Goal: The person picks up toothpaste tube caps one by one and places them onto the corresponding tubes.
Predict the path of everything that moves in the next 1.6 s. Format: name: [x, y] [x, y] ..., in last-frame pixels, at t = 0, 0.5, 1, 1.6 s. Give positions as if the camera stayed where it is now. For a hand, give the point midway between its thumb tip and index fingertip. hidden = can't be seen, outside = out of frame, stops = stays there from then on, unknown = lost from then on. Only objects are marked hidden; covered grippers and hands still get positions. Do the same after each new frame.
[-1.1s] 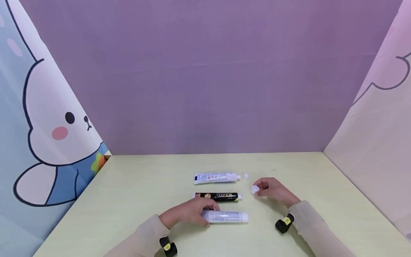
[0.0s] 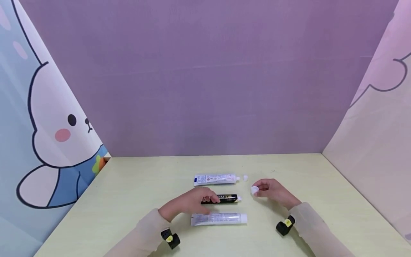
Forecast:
left hand: [213, 209] [215, 199] [216, 198] [212, 201]

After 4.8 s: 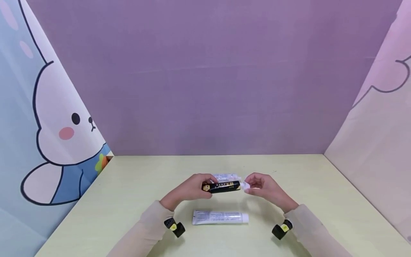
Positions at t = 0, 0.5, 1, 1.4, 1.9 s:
left hand: [213, 191] [216, 193] [217, 191] [219, 185] [219, 184]
right hand: [244, 188] [245, 189] [244, 188] [244, 181] [243, 180]

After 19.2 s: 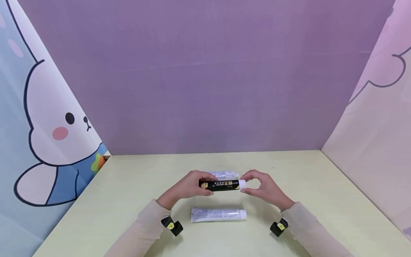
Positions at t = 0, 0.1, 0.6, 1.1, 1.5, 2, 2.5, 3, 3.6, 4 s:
black toothpaste tube: [220, 186] [220, 185] [220, 187] [219, 191] [217, 190] [216, 189] [217, 192] [216, 193] stops
large white toothpaste cap: [242, 184] [243, 184] [243, 186] [242, 190] [240, 189] [238, 189] [238, 192] [237, 193] [236, 193] [236, 197]
left hand: [215, 188] [215, 189] [215, 191] [213, 194] [212, 194] [210, 193] [208, 195] [208, 195] stops
right hand: [240, 187] [240, 188] [241, 189] [240, 194] [239, 192] [240, 184] [243, 179] [245, 178] stops

